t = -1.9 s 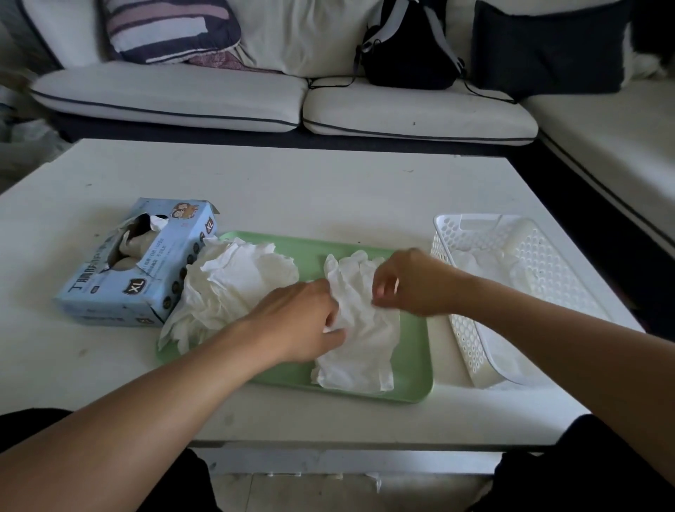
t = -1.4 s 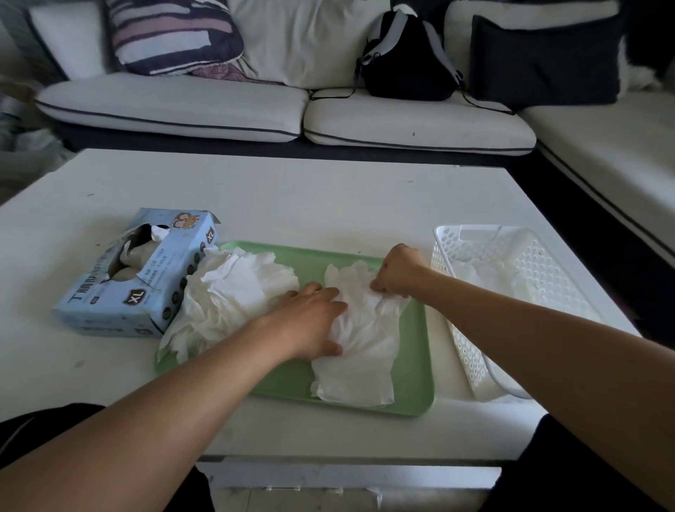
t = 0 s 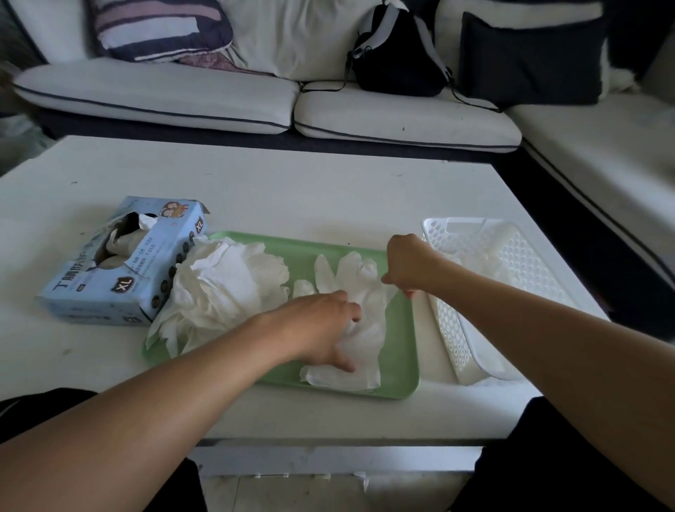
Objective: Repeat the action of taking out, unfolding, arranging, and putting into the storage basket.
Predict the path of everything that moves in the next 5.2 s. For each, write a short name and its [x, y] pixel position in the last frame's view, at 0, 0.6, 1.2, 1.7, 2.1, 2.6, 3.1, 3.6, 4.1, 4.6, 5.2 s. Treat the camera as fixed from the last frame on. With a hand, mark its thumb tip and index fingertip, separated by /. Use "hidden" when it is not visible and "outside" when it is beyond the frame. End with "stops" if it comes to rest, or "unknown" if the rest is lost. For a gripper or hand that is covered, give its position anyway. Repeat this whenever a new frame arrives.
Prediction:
white disposable glove: [356, 322] [354, 319] [350, 321] [339, 318] [343, 313] [349, 278] [400, 267] [510, 195] [519, 244] [522, 295] [504, 302]
left hand: [353, 368]/[357, 317] [334, 375]/[359, 329] [333, 353]/[349, 317] [325, 365]/[306, 341] [321, 344]/[312, 318] [322, 279]/[318, 267] [406, 208]/[404, 194] [491, 102]/[492, 127] [512, 175]/[508, 185] [515, 295]/[490, 301] [488, 348]/[498, 370]
right hand: [388, 278]/[400, 285] [381, 282]/[391, 285] [391, 271]/[385, 267] [376, 376]/[352, 357] [371, 364]/[350, 356] [349, 290]/[363, 289] [407, 209]/[410, 209] [549, 116]/[525, 123] [557, 176]/[559, 183] [547, 316]/[538, 303] [518, 328]/[539, 361]

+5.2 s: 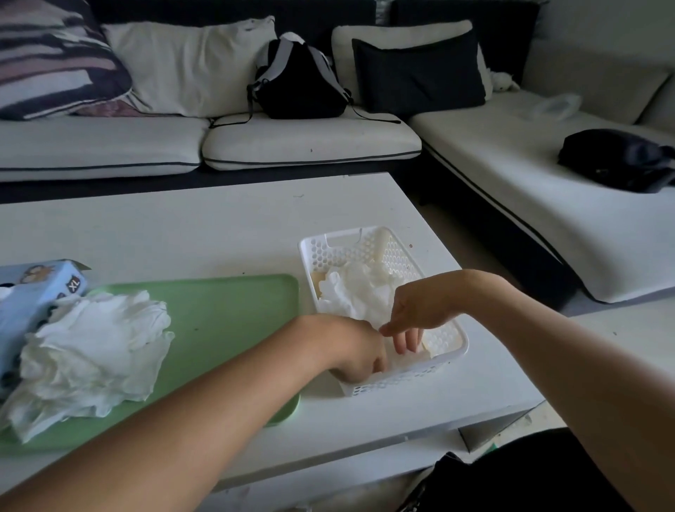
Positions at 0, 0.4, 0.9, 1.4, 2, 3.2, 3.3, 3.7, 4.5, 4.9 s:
white disposable glove: hidden hidden hidden hidden hidden [58, 348] [71, 343] [94, 320] [163, 275] [126, 279]
left hand: [355, 354]/[374, 371] [357, 356]/[375, 364] [354, 355]/[366, 319] [348, 345]/[342, 340] [382, 346]/[369, 311] [77, 376]/[95, 312] [79, 373]/[99, 309] [107, 321]/[122, 284] [35, 308]/[38, 287] [186, 284]/[188, 257]
right hand: [379, 328]/[404, 355] [382, 340]/[354, 292] [376, 345]/[381, 344] [405, 368]/[401, 360] [380, 334]/[364, 291] [134, 337]/[136, 337] [146, 331]/[149, 332] [154, 289]/[149, 293] [203, 219]/[189, 221] [160, 259]/[147, 265]

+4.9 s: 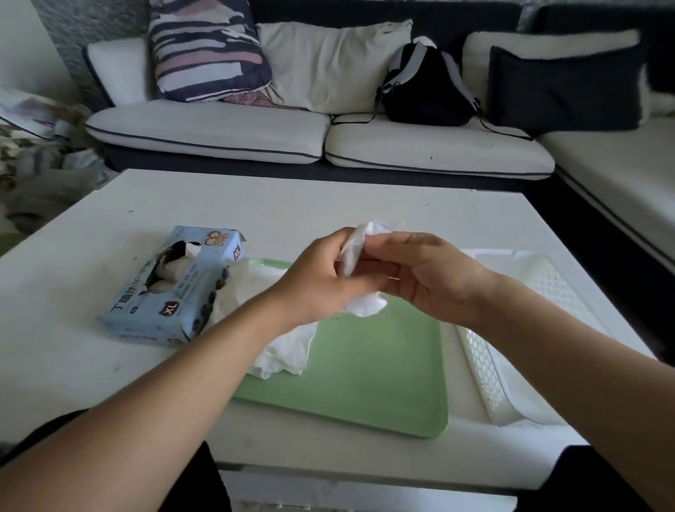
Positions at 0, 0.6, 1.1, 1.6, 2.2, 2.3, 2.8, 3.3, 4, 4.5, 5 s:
white disposable glove: [362, 269] [382, 288] [391, 277] [384, 337] [381, 354] [380, 353] [378, 371] stops
white disposable glove: hidden hidden hidden hidden hidden hidden [265, 295] [340, 278] [363, 292] [367, 272] [381, 309]
left hand: [381, 280]/[382, 254] [376, 256]/[371, 250] [374, 238]/[373, 244] [342, 366]/[355, 365] [357, 379]/[357, 334] [352, 391]/[359, 337] [252, 278]/[232, 265] [336, 248]/[353, 229] [355, 244]/[369, 243] [356, 228]/[355, 249] [391, 254]/[380, 254]
right hand: [367, 252]/[348, 255] [385, 258]/[367, 260] [396, 241]/[404, 248] [405, 386]/[396, 375] [398, 360]/[425, 330] [398, 350]/[427, 327] [342, 321]/[345, 299] [357, 277]/[360, 218] [366, 277]/[367, 262] [399, 237]/[390, 246] [397, 287]/[392, 281]

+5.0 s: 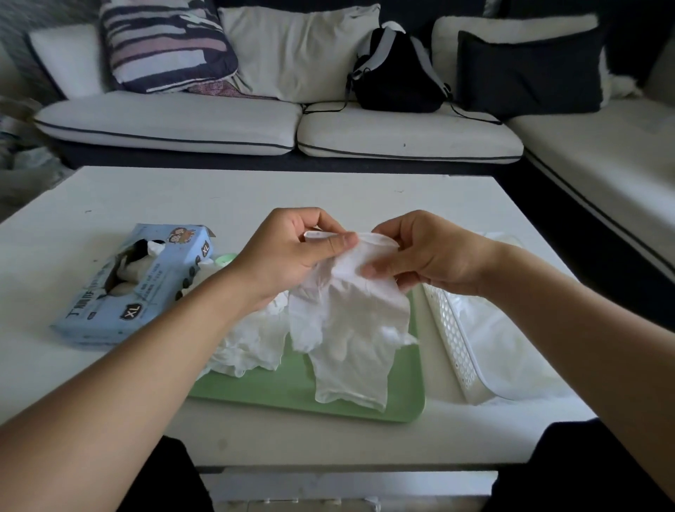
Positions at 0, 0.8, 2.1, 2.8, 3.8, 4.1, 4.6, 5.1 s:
white disposable glove: [350, 298] [350, 291] [353, 339] [353, 338] [360, 339] stops
left hand: [357, 241]/[347, 242] [331, 318]/[333, 314] [317, 319]/[315, 299] [324, 318]/[326, 312] [348, 354]/[350, 310] [343, 394]/[362, 337] [341, 396]/[369, 335] [343, 383]/[363, 325]
right hand: [365, 274]/[361, 269] [361, 320]/[356, 315] [391, 300]/[393, 293] [397, 290]/[399, 296] [404, 296]/[394, 297] [388, 287]/[388, 288] [399, 293]/[398, 297] [382, 286]/[379, 279]

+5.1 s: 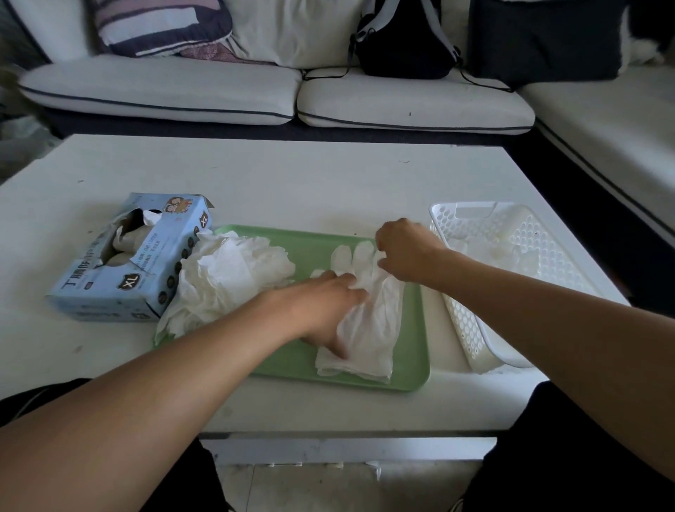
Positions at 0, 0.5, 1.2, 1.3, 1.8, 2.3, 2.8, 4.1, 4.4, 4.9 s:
white disposable glove: [365, 327] [358, 321] [381, 269] [381, 258] [476, 227] [625, 203] [548, 231] [529, 304] [519, 300] [514, 306]
white disposable glove: [369, 311] [358, 308] [378, 263] [378, 255] [467, 223] [611, 200] [540, 226] [525, 302] [516, 298] [513, 303]
left hand: [348, 355]/[368, 297] [340, 370]/[328, 355] [373, 248]/[375, 240] [381, 215]/[384, 211] [472, 181]/[468, 176] [602, 123]/[597, 134] [541, 158]/[534, 163] [522, 309]/[497, 300] [519, 343]/[474, 305] [498, 346]/[472, 298]
right hand: [388, 258]/[385, 252] [371, 381]/[373, 357] [417, 247]/[399, 257] [419, 239]/[378, 226] [512, 151]/[504, 157] [647, 147]/[599, 148] [569, 170]/[561, 163] [518, 337]/[486, 279] [519, 329]/[491, 282] [536, 349]/[490, 262]

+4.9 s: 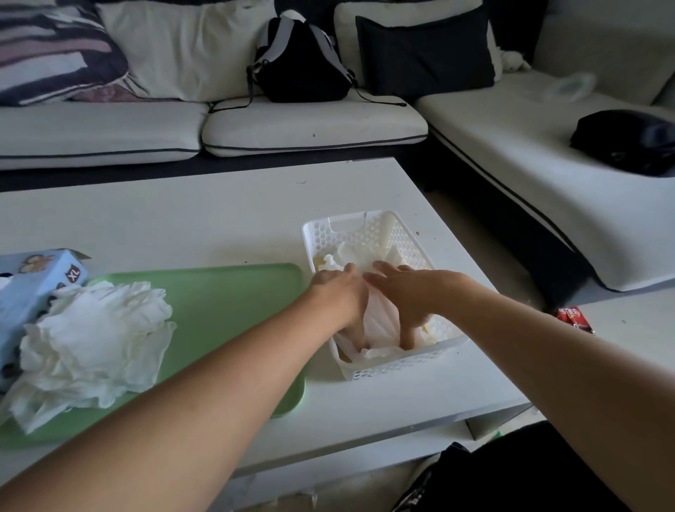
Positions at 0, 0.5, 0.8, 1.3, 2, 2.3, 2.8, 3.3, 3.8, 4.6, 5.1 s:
white disposable glove: hidden hidden hidden [111, 341] [95, 328] [106, 309] [120, 316] [212, 251] [195, 270] [218, 330] [206, 258]
left hand: [368, 350]/[347, 308] [368, 332]/[369, 286] [184, 293]/[186, 282] [104, 386]/[124, 308] [101, 370]/[108, 290] [105, 365]/[113, 293] [113, 303]/[112, 305] [91, 291]/[105, 267] [169, 242]/[186, 233] [198, 271]/[213, 282] [190, 269]/[191, 282]
right hand: [407, 345]/[364, 269] [391, 323]/[352, 267] [206, 311]/[200, 285] [126, 362]/[115, 313] [124, 311]/[125, 317] [154, 282]/[151, 291] [140, 284]/[145, 285] [201, 192]/[193, 201] [194, 209]/[211, 190] [223, 285]/[225, 290] [220, 273]/[223, 270]

